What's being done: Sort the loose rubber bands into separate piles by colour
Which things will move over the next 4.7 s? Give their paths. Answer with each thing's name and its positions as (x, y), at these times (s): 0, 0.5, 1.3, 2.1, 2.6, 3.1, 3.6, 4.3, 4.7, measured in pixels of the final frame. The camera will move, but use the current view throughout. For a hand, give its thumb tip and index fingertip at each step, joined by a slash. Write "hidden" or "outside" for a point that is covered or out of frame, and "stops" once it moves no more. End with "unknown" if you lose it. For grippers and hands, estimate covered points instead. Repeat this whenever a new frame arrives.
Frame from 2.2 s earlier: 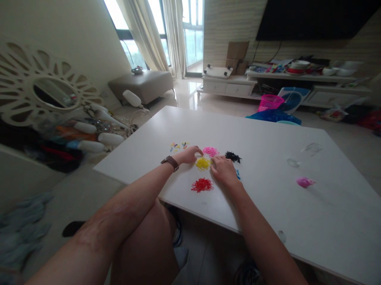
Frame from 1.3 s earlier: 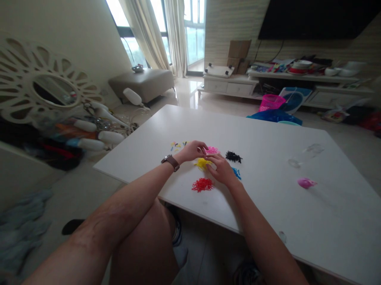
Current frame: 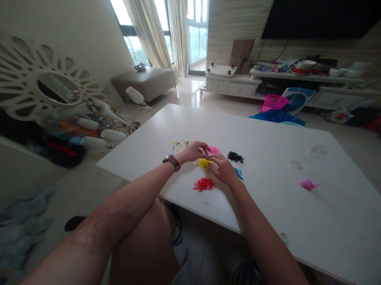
yellow rubber band: hidden hidden hidden hidden hidden (186, 147) (207, 156) (211, 157) hidden
left hand: (207, 157)/(210, 153) (208, 158)/(209, 154) (179, 145)/(180, 143) (180, 150)/(183, 148) (179, 151)/(182, 149) (186, 148)/(186, 147) (207, 155)/(205, 156) (208, 157)/(210, 156) (203, 157)/(204, 156)
right hand: (209, 163)/(204, 160) (210, 163)/(205, 160) (214, 160)/(213, 151) (215, 160)/(213, 156) (214, 162)/(213, 160) (214, 162)/(211, 160) (209, 161)/(208, 159) (213, 159)/(211, 160) (210, 161)/(208, 158)

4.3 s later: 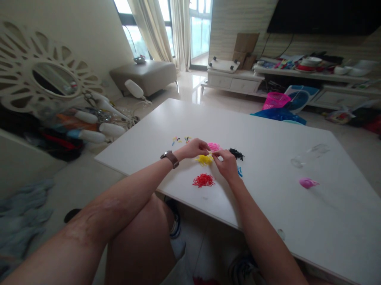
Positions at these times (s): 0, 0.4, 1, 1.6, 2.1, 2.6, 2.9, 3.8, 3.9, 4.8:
yellow rubber band: hidden hidden hidden hidden hidden hidden hidden (189, 146) (194, 147) (206, 153)
left hand: (209, 153)/(210, 152) (203, 153)/(204, 152) (210, 154)/(211, 153) (177, 143)/(177, 140) (176, 143)/(177, 141) (180, 146)/(183, 144) (180, 147)/(182, 146) (189, 146)/(191, 145) (193, 148)/(194, 146) (203, 153)/(206, 151)

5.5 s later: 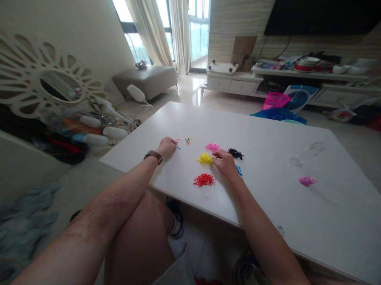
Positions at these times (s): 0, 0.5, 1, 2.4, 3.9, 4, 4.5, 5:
blue rubber band: (178, 148) (180, 148) (182, 146) (242, 153) (235, 163) hidden hidden hidden
left hand: (175, 148)/(177, 146) (178, 149)/(179, 148) (180, 149)/(183, 147) (209, 155)/(210, 152) (185, 134)/(186, 134) (177, 134)/(179, 134) (176, 148)/(179, 140) (176, 144)/(179, 143)
right hand: (214, 158)/(211, 156) (214, 158)/(211, 157) (214, 158)/(211, 158) (242, 151)/(241, 150) (237, 164)/(236, 166) (237, 165)/(237, 167) (237, 158)/(235, 160) (233, 157)/(232, 160)

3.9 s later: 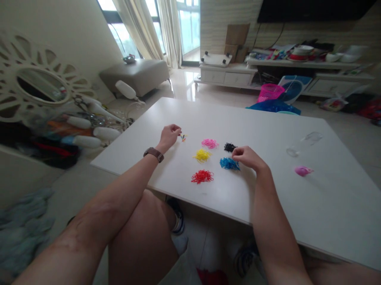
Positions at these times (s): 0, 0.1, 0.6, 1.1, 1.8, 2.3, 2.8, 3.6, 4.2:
pink rubber band: (173, 140) (173, 140) (173, 140) (173, 141) (204, 144) (211, 148) (203, 146) (207, 144) hidden
left hand: (180, 131)/(181, 131) (172, 131)/(174, 131) (172, 145)/(174, 137) (171, 142)/(174, 140) (204, 147)/(202, 142) (209, 150)/(207, 145) (203, 147)/(203, 147) (205, 145)/(208, 144) (206, 151)/(209, 150)
right hand: (234, 159)/(233, 160) (234, 159)/(234, 161) (234, 152)/(232, 155) (230, 152)/(229, 154) (219, 150)/(219, 152) (214, 150)/(212, 151) (215, 150)/(214, 151) stops

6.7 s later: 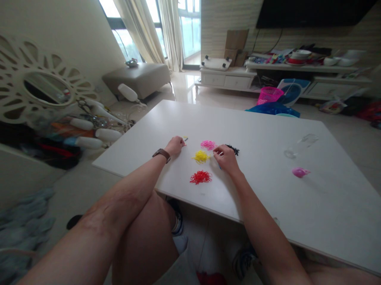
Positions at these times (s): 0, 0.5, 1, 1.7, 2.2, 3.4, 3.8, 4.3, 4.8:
red rubber band: (185, 145) (200, 147) (209, 150) (211, 154) (204, 164) hidden hidden hidden hidden
blue rubber band: hidden hidden (182, 140) (182, 140) (182, 140) hidden hidden (198, 143) (210, 150)
left hand: (182, 145)/(184, 147) (200, 147)/(199, 148) (208, 152)/(207, 151) (205, 169)/(205, 171) (200, 154)/(203, 154) (185, 149)/(186, 142) (184, 145)/(185, 144) (198, 145)/(197, 143) (212, 154)/(210, 149)
right hand: (215, 153)/(213, 154) (212, 152)/(211, 153) (209, 152)/(210, 153) (212, 153)/(212, 155) (207, 164)/(207, 164) (205, 165)/(205, 163) (205, 164)/(205, 164) (211, 153)/(211, 154) (210, 151)/(211, 151)

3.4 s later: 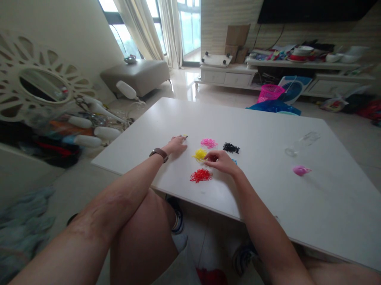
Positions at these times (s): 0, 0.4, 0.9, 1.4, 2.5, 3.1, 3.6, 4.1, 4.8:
blue rubber band: hidden hidden (198, 141) (210, 148) (227, 156) hidden hidden hidden hidden
black rubber band: (186, 138) (186, 138) (186, 138) (186, 138) (186, 138) (185, 139) (200, 139) (218, 147) (236, 144)
left hand: (185, 147)/(186, 140) (183, 144)/(184, 142) (198, 143)/(196, 141) (212, 152)/(210, 148) (180, 142)/(181, 136) (183, 140)/(185, 138) (196, 142)/(196, 138) (213, 150)/(215, 144) (200, 148)/(204, 146)
right hand: (205, 163)/(205, 161) (205, 162)/(205, 162) (212, 151)/(211, 152) (210, 149)/(211, 150) (229, 156)/(228, 158) (225, 149)/(227, 153) (223, 148)/(224, 151) (218, 147)/(218, 148) (236, 143)/(236, 143)

